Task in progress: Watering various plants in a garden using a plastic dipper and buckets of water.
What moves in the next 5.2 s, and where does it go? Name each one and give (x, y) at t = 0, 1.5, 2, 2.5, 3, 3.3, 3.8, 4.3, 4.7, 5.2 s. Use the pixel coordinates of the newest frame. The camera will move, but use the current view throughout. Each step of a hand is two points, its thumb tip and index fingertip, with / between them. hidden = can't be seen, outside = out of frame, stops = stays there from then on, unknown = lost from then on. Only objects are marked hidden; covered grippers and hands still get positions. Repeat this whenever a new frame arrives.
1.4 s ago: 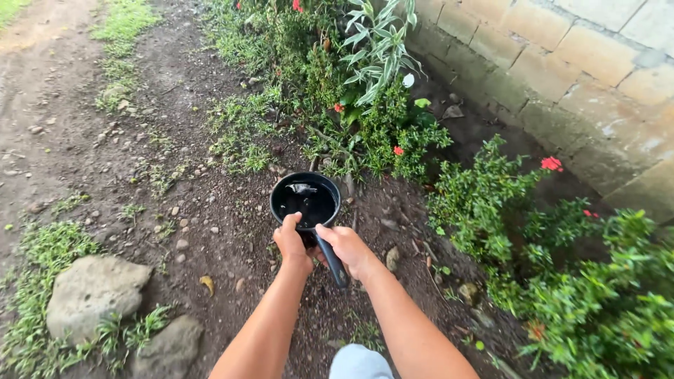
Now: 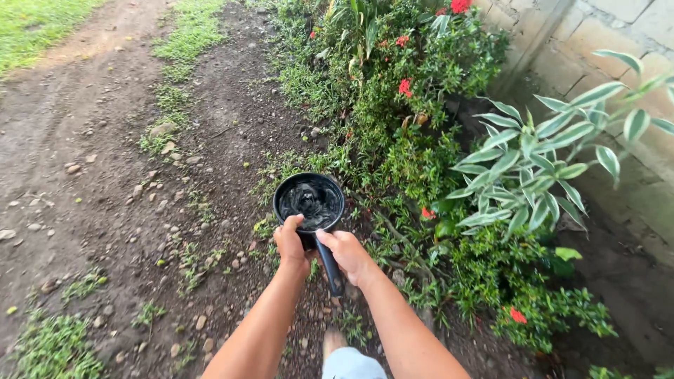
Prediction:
black plastic dipper: (309, 207) (251, 14) outside outside outside outside outside outside outside outside
left hand: (297, 215)/(294, 221) (245, 19)/(249, 24) outside outside outside outside outside outside outside outside
right hand: (320, 231)/(317, 245) (257, 20)/(255, 31) outside outside outside outside outside outside outside outside

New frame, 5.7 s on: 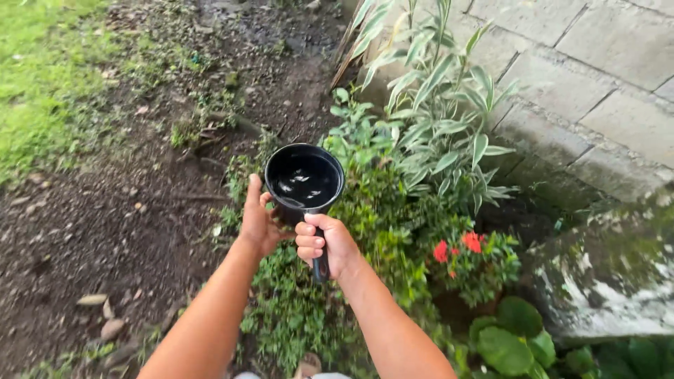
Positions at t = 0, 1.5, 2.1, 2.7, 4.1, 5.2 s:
black plastic dipper: (304, 184) (276, 70) (297, 53) (312, 31) (313, 38) (308, 43)
left hand: (251, 178)/(280, 190) (260, 66)/(266, 74) (284, 42)/(286, 50) (300, 16)/(306, 36) (300, 24)/(304, 40) (299, 32)/(298, 36)
right hand: (308, 214)/(315, 229) (288, 80)/(269, 92) (334, 96)/(331, 96) (347, 82)/(347, 84) (337, 84)/(333, 82) (340, 95)/(336, 91)

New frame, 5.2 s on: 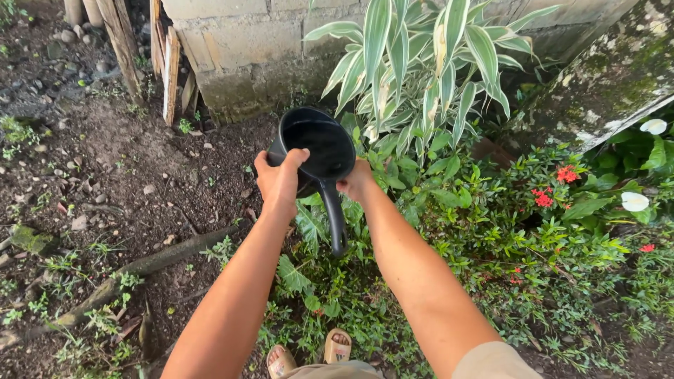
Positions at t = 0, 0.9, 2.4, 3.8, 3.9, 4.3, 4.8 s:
black plastic dipper: (314, 153) (319, 155) (312, 155) (374, 172) (375, 172) (383, 176) (396, 178)
left hand: (303, 154)/(265, 151) (301, 151)/(280, 160) (296, 150)/(279, 156) (366, 169)/(335, 168) (372, 172)/(326, 171) (375, 174)/(347, 176) (386, 179)/(356, 182)
right hand: (343, 159)/(338, 160) (357, 145)/(322, 151) (354, 166)/(349, 175) (395, 162)/(390, 171) (395, 164)/(390, 170) (401, 159)/(395, 168) (412, 168)/(406, 179)

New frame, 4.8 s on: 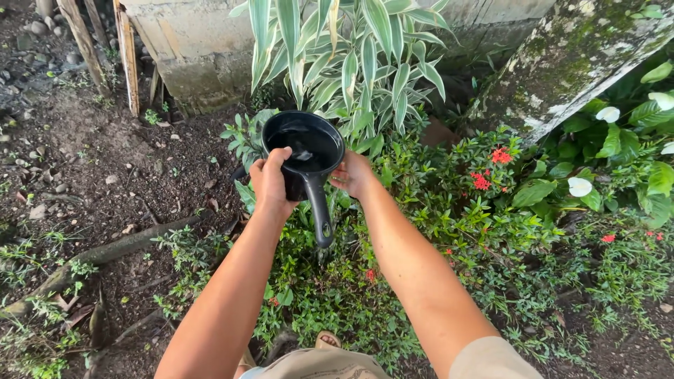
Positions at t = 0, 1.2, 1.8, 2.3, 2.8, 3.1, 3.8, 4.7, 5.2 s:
black plastic dipper: (302, 151) (315, 154) (323, 154) (318, 153) (322, 166) (311, 178) (326, 176) (374, 151) (385, 149)
left hand: (285, 150)/(267, 156) (301, 148)/(277, 156) (318, 150)/(271, 153) (304, 147)/(289, 156) (306, 163)/(290, 171) (294, 171)/(288, 177) (314, 173)/(279, 172) (363, 148)/(338, 162) (386, 148)/(333, 155)
right hand: (340, 148)/(333, 158) (347, 148)/(343, 158) (350, 157)/(340, 161) (354, 138)/(347, 152) (360, 158)/(358, 170) (359, 172)/(354, 182) (368, 175)/(357, 181) (393, 124)/(386, 137) (397, 152)/(392, 152)

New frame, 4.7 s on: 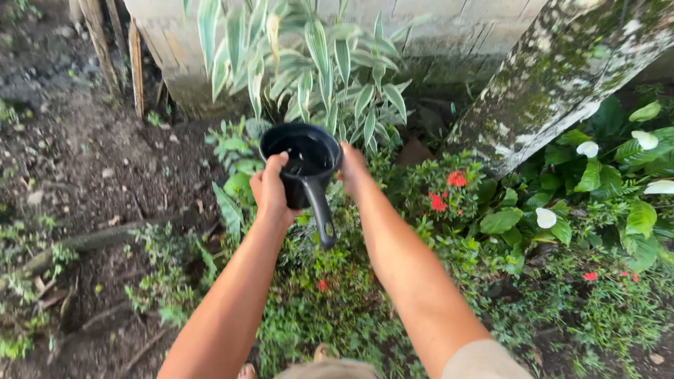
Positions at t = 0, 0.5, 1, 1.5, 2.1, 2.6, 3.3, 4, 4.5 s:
black plastic dipper: (301, 160) (313, 159) (311, 163) (322, 167) (328, 168) (336, 165) (338, 169) stops
left hand: (284, 156)/(271, 168) (306, 157)/(267, 161) (296, 160)/(282, 170) (319, 163)/(271, 164) (321, 164)/(276, 167) (321, 154)/(294, 163) (338, 164)/(284, 161) (320, 163)/(297, 173) (328, 165)/(283, 164)
right hand: (341, 139)/(333, 149) (348, 166)/(342, 165) (348, 147)/(347, 167) (350, 166)/(344, 177) (356, 167)/(349, 175) (365, 161)/(357, 170) (356, 175)/(354, 178) (359, 164)/(354, 177) (359, 172)/(349, 170)

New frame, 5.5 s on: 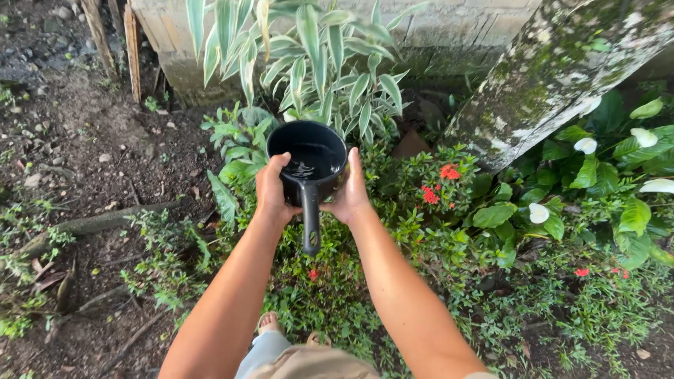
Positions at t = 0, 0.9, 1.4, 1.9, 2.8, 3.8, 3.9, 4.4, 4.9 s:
black plastic dipper: (306, 160) (308, 138) (319, 125) (336, 126) (365, 142) (335, 197) (332, 204) (352, 221) (427, 224)
left hand: (284, 155)/(291, 160) (275, 136)/(292, 146) (287, 134)/(292, 140) (314, 140)/(311, 141) (320, 127)/(327, 139) (290, 171)/(329, 170) (289, 180)/(328, 180) (305, 193)/(345, 193) (369, 203)/(398, 203)
right hand: (358, 150)/(325, 156) (303, 171)/(294, 178) (311, 167)/(305, 168) (316, 170)/(322, 179) (357, 172)/(352, 174) (334, 238)/(323, 237) (329, 248)/(318, 247) (350, 264)/(333, 266) (443, 266)/(431, 273)

